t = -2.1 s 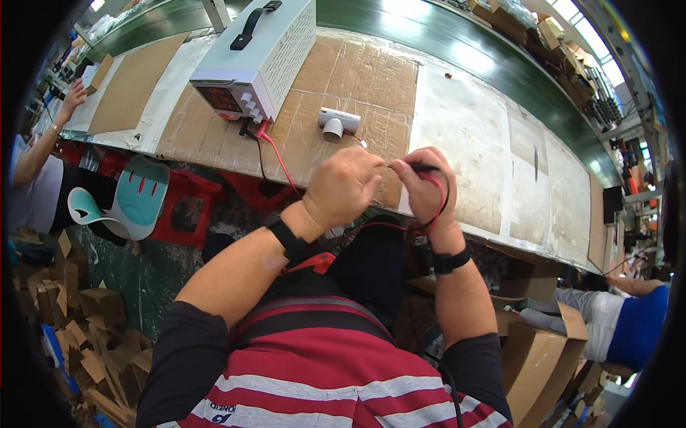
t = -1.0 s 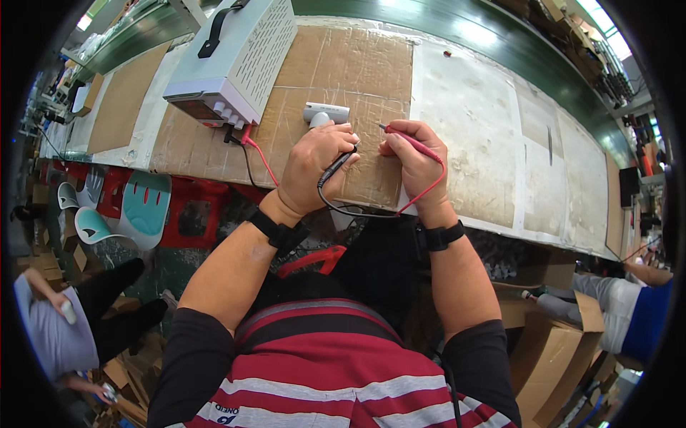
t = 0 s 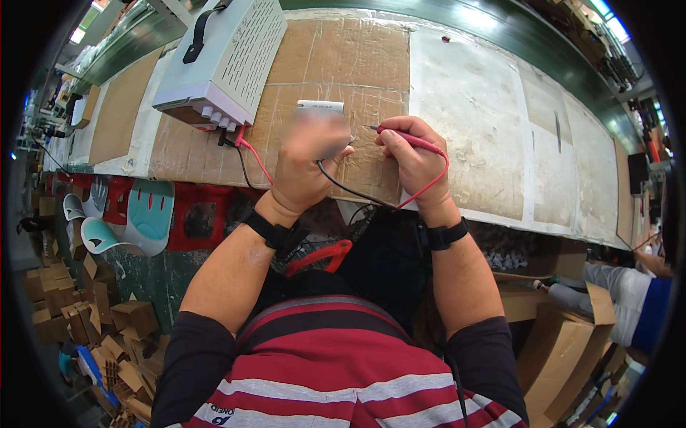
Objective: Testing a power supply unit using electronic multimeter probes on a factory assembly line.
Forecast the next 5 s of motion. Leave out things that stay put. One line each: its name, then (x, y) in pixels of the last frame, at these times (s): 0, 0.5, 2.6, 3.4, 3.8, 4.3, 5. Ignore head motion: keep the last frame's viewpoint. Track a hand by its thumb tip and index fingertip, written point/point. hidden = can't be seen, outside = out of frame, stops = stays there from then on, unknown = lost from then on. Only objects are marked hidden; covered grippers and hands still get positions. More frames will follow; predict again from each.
red test probe: (407, 138) (397, 142) hidden (406, 136) (403, 137) (388, 140) (385, 140)
black test probe: (331, 151) (323, 149) (367, 137) (370, 139) (364, 141) (326, 137) (319, 139)
left hand: (349, 148)/(347, 137) (344, 146)/(342, 136) (355, 140)/(359, 133) (354, 139)/(358, 132) (352, 140)/(356, 131) (342, 138)/(339, 134) (339, 138)/(338, 132)

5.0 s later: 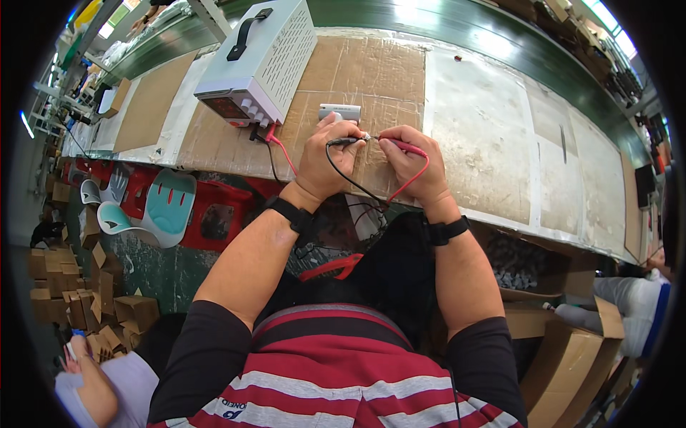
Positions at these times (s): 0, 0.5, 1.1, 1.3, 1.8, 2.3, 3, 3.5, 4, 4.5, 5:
red test probe: (402, 145) (400, 144) (417, 143) (418, 141) (418, 141) (421, 141) (442, 129) (427, 142) (441, 145) (458, 143) (457, 144)
black test probe: (343, 141) (348, 142) (371, 141) (373, 140) (374, 142) (376, 140) (385, 138) (399, 145) (424, 154) (438, 155) (431, 156)
left hand: (361, 141)/(360, 136) (361, 143)/(360, 137) (368, 142)/(370, 137) (369, 141)/(371, 136) (370, 143)/(372, 135) (370, 140)/(374, 135) (374, 142)/(377, 135) (382, 143)/(383, 134) (394, 155)/(401, 146) (402, 164)/(399, 156) (272, 115)/(270, 123)

